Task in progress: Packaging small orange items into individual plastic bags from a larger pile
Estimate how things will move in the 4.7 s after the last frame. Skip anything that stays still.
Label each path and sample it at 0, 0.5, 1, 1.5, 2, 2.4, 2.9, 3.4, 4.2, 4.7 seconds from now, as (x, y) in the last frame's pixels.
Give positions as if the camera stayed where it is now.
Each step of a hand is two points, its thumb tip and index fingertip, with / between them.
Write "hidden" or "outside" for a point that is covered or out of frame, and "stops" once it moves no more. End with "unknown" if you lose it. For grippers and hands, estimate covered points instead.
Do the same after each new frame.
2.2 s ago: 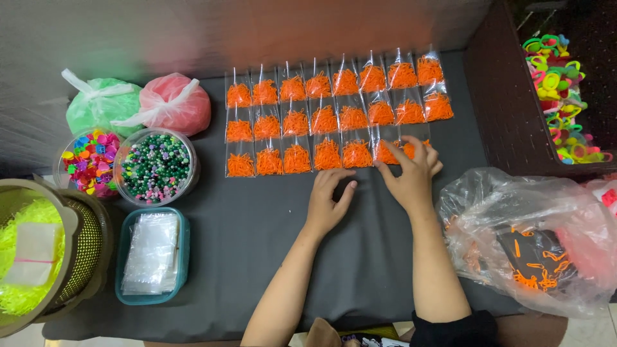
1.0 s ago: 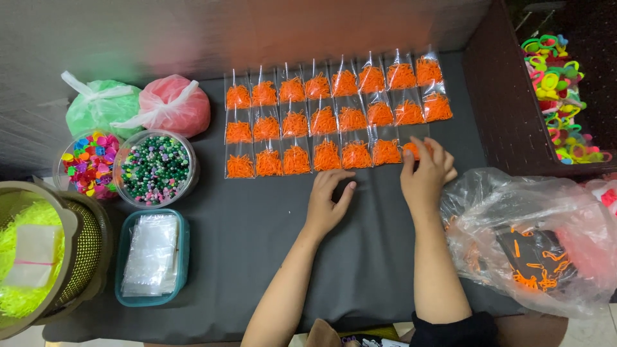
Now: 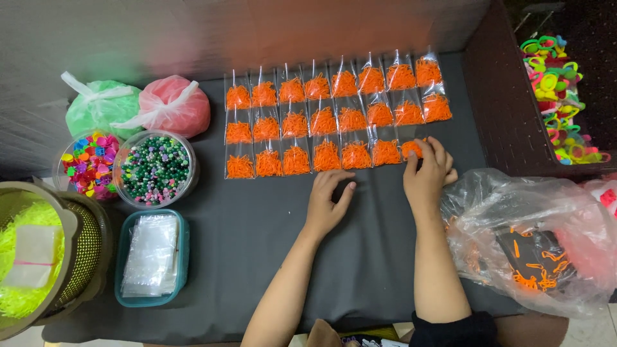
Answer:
small clear plastic bag: hidden hidden hidden hidden hidden (155, 248) (157, 246) (141, 245) (368, 176) (366, 167)
left hand: (353, 182)/(354, 175) (353, 182)/(354, 175) (352, 183)/(353, 174) (351, 183)/(352, 175) (319, 185)/(319, 177) (128, 254)/(120, 251) (156, 254)/(132, 245) (126, 263)/(123, 265) (369, 182)/(359, 175) (363, 171)/(361, 173)
right hand: (412, 153)/(416, 145) (413, 145)/(412, 140) (409, 145)/(406, 141) (410, 146)/(406, 142) (413, 146)/(407, 142) (415, 146)/(405, 140) (415, 146)/(405, 140) (415, 145)/(405, 139) (415, 153)/(400, 148) (367, 168)/(370, 161)

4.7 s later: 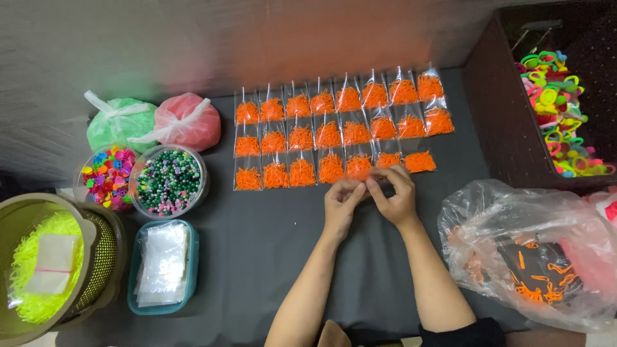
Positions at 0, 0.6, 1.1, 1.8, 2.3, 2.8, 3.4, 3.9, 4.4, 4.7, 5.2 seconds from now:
large clear plastic bag of orange clips: (526, 253) (526, 253) (526, 253) (526, 253) (526, 253) (526, 253) (517, 279) (517, 292) (524, 281) (546, 261) (532, 271)
left hand: (364, 182)/(362, 183) (363, 185)/(355, 171) (354, 178)/(347, 166) (369, 191)/(347, 159) (370, 188)/(365, 172) (366, 185)/(362, 174) (357, 184)/(355, 173) stops
right hand: (367, 179)/(370, 172) (374, 173)/(377, 186) (367, 175)/(380, 170) (370, 175)/(366, 185) (376, 179)/(362, 180) (389, 184)/(367, 177) (481, 251)/(468, 242) (500, 308)/(491, 292) (484, 267)/(503, 272) (545, 236)/(555, 239) (482, 264)/(470, 223)

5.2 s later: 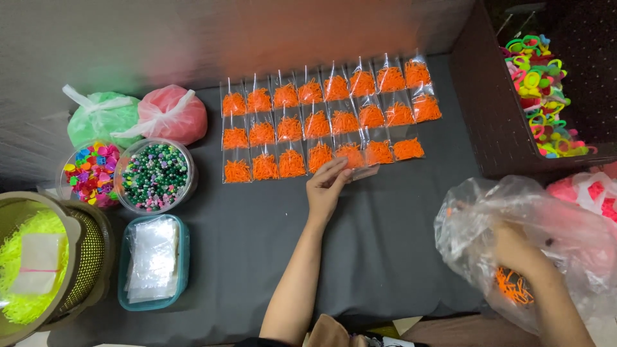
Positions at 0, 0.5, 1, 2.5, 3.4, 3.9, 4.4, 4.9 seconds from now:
large clear plastic bag of orange clips: (521, 254) (543, 246) (539, 246) (526, 252) (523, 246) stops
bunch of orange clips: hidden hidden hidden (512, 253) (523, 250) (540, 262) (427, 182) (386, 163)
right hand: (473, 249)/(461, 210) (513, 228)/(513, 216) (515, 220)/(534, 221) (504, 285)/(513, 217) (530, 262)/(529, 248) (544, 268)/(549, 253) (421, 189)/(426, 179) (381, 167)/(385, 156)

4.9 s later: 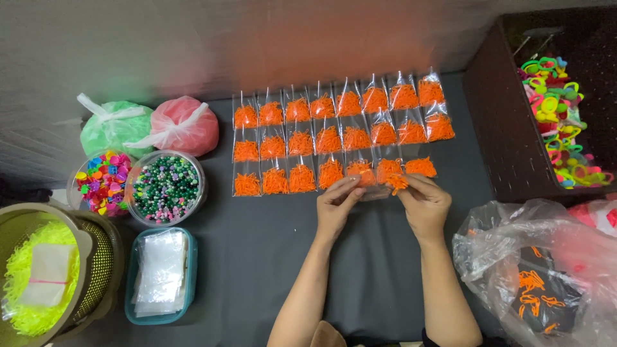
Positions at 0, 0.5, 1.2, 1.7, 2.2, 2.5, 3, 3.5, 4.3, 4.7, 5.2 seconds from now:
small clear plastic bag: (367, 190) (371, 194) (373, 194) (376, 196) (376, 188) (378, 197) (371, 200) (372, 199) (367, 194) stops
bunch of orange clips: (396, 182) (389, 196) (383, 192) (382, 195) (370, 188) (375, 197) (366, 201) (370, 200) (362, 194) stops
bunch of orange clips: (530, 281) (530, 281) (530, 281) (530, 281) (530, 281) (530, 281) (530, 281) (530, 281) (530, 281) (520, 278) (517, 275)
left hand: (364, 190)/(359, 179) (366, 193)/(361, 181) (367, 194)/(363, 183) (369, 195)/(367, 185) (372, 197)/(362, 177) (386, 217)/(364, 171) (379, 212)/(358, 178) (383, 215)/(369, 181) (376, 208)/(358, 178) stops
right hand: (392, 185)/(396, 175) (390, 197)/(387, 183) (389, 198)/(388, 182) (385, 198)/(388, 187) (393, 193)/(378, 197) (395, 201)/(381, 208) (397, 203)/(376, 202) (389, 203)/(372, 201) (543, 316)/(548, 289) (516, 290)/(528, 288) (513, 279)/(510, 258)

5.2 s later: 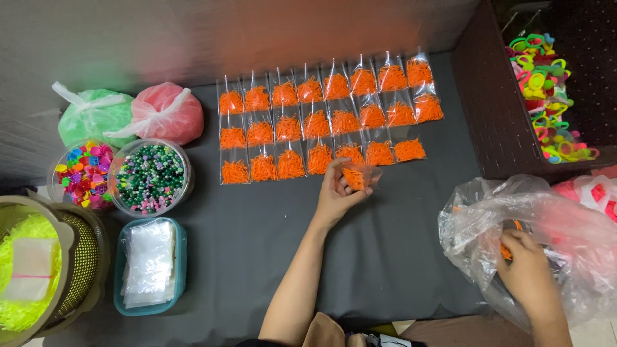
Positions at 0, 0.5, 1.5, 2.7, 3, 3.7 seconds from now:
bunch of orange clips: (506, 252) (539, 270) (372, 173) (364, 178) (362, 178) (356, 175)
right hand: (503, 257)/(500, 237) (543, 263)/(538, 252) (382, 169)/(377, 164) (390, 168)/(380, 165) (390, 182)/(389, 168) (380, 183)/(382, 179)

